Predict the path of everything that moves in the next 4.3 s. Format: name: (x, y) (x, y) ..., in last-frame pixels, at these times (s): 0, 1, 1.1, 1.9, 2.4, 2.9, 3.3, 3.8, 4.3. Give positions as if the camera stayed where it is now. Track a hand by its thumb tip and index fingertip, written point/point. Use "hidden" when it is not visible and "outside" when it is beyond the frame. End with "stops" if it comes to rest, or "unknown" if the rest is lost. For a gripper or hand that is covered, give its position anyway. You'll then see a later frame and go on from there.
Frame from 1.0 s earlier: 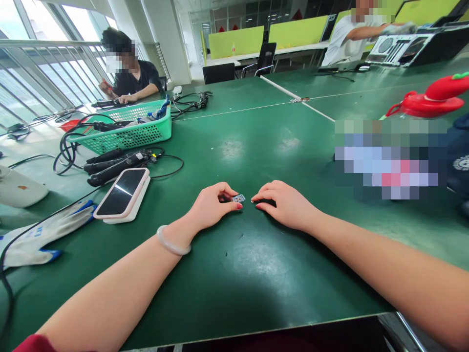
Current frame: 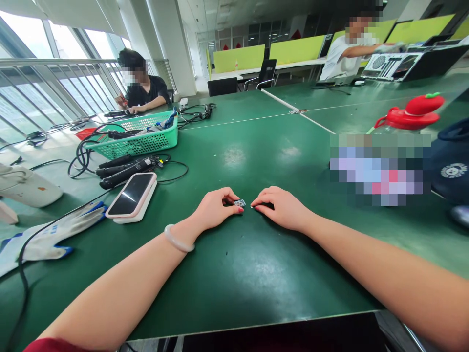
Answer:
right hand: (256, 206)/(251, 209) (255, 206)/(250, 208) (257, 208)/(250, 211) (261, 225)/(254, 231) (254, 212)/(248, 211) (241, 216)/(239, 218) (250, 198)/(247, 200) (251, 199)/(245, 201) (255, 207)/(254, 206)

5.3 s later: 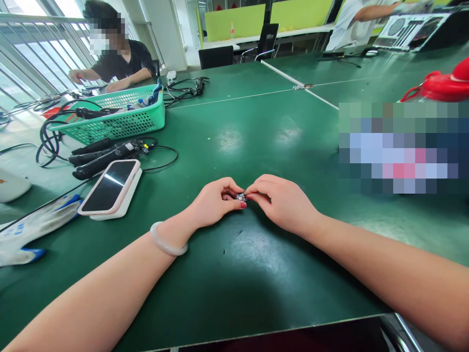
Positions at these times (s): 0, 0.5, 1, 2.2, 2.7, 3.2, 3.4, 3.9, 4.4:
small micro switch housing: (240, 197) (230, 185) hidden hidden (230, 181) (224, 185) (228, 186) (242, 191) (244, 193)
slotted metal contact strip: (243, 196) hidden hidden hidden hidden (251, 203) stops
tiny metal lever piece: hidden hidden hidden hidden (238, 202) (238, 202) (238, 202) (251, 191) (247, 191)
left hand: (248, 205)/(241, 196) (230, 185)/(231, 177) (174, 175)/(178, 175) (227, 177)/(236, 173) (232, 176)/(239, 174) (225, 175)/(232, 179) (227, 180)/(234, 180) (243, 199)/(247, 184) (247, 201)/(250, 181)
right hand: (251, 194)/(246, 197) (248, 192)/(248, 189) (256, 189)/(252, 192) (251, 194)/(248, 190) (255, 189)/(239, 184) (248, 202)/(243, 206) (247, 208)/(245, 211) (251, 187)/(253, 195) (250, 190)/(256, 199)

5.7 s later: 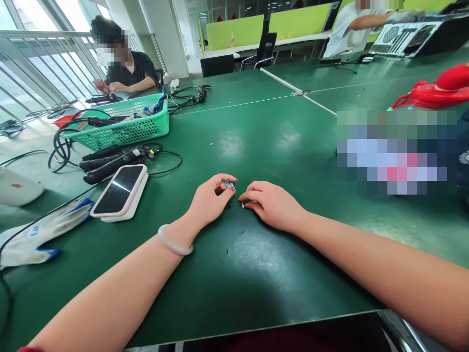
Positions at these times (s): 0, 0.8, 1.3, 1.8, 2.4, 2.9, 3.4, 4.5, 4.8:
small micro switch housing: (229, 186) (237, 191) (242, 199) (234, 188) (230, 187) (229, 187) (235, 193) (230, 187) (237, 191)
left hand: (231, 190)/(236, 182) (239, 195)/(240, 186) (251, 207)/(243, 196) (239, 195)/(230, 187) (234, 192)/(227, 186) (233, 191)/(227, 185) (242, 200)/(231, 193) (236, 191)/(227, 186) (246, 199)/(232, 192)
right hand: (245, 203)/(239, 203) (250, 193)/(250, 199) (248, 197)/(248, 202) (248, 195)/(244, 198) (238, 202)/(240, 201) (241, 199)/(243, 203) (248, 191)/(246, 198) (239, 205)/(239, 211) (247, 187)/(246, 192)

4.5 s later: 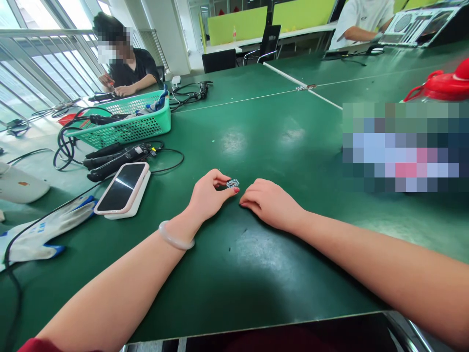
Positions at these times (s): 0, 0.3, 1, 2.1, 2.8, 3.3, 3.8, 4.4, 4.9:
small micro switch housing: (232, 184) (239, 188) (239, 189) (243, 193) (241, 195) (241, 191) (238, 189) hidden hidden
slotted metal contact strip: (257, 198) (257, 198) (257, 198) (255, 198) (244, 194) (241, 190) hidden hidden hidden
left hand: (239, 189)/(229, 183) (248, 197)/(234, 189) (249, 196)/(234, 190) (249, 203)/(239, 193) (251, 204)/(239, 194) (248, 197)/(239, 189) (240, 189)/(240, 183) (167, 180)/(172, 176) (173, 177)/(173, 175)
right hand: (242, 203)/(241, 208) (249, 184)/(248, 189) (254, 188)/(244, 189) (256, 193)/(259, 198) (250, 193)/(250, 197) (248, 192)/(249, 191) (244, 194)/(250, 193) (257, 182)/(259, 188) (257, 185)/(258, 191)

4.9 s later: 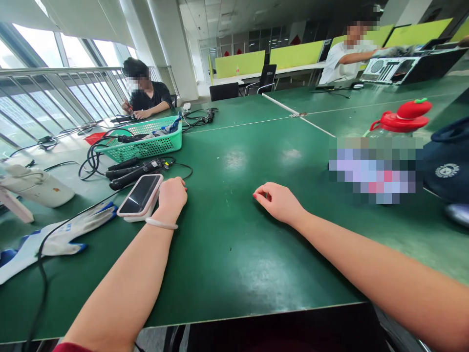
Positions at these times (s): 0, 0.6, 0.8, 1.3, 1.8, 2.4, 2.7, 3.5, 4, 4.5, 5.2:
small micro switch housing: hidden (224, 188) (243, 197) (240, 196) (238, 196) (247, 199) (246, 198) (242, 198) stops
slotted metal contact strip: hidden hidden (269, 223) (269, 223) (269, 223) (269, 223) (269, 223) (263, 221) (260, 215) stops
left hand: (185, 187)/(184, 186) (226, 189)/(230, 187) (246, 197)/(250, 195) (240, 193)/(246, 195) (240, 201)/(247, 192) (248, 204)/(255, 193) (247, 206)/(251, 192) (245, 203)/(246, 197) (244, 203)/(249, 195) (243, 203)/(248, 195) (246, 206)/(246, 198)
right hand: (256, 195)/(257, 200) (251, 204)/(251, 203) (250, 208)/(247, 203) (247, 210)/(244, 203) (253, 201)/(249, 202) (252, 199)/(251, 196) (252, 200)/(249, 195) (266, 221)/(268, 222) (262, 211)/(263, 215) (265, 212)/(264, 215) (264, 208)/(265, 212)

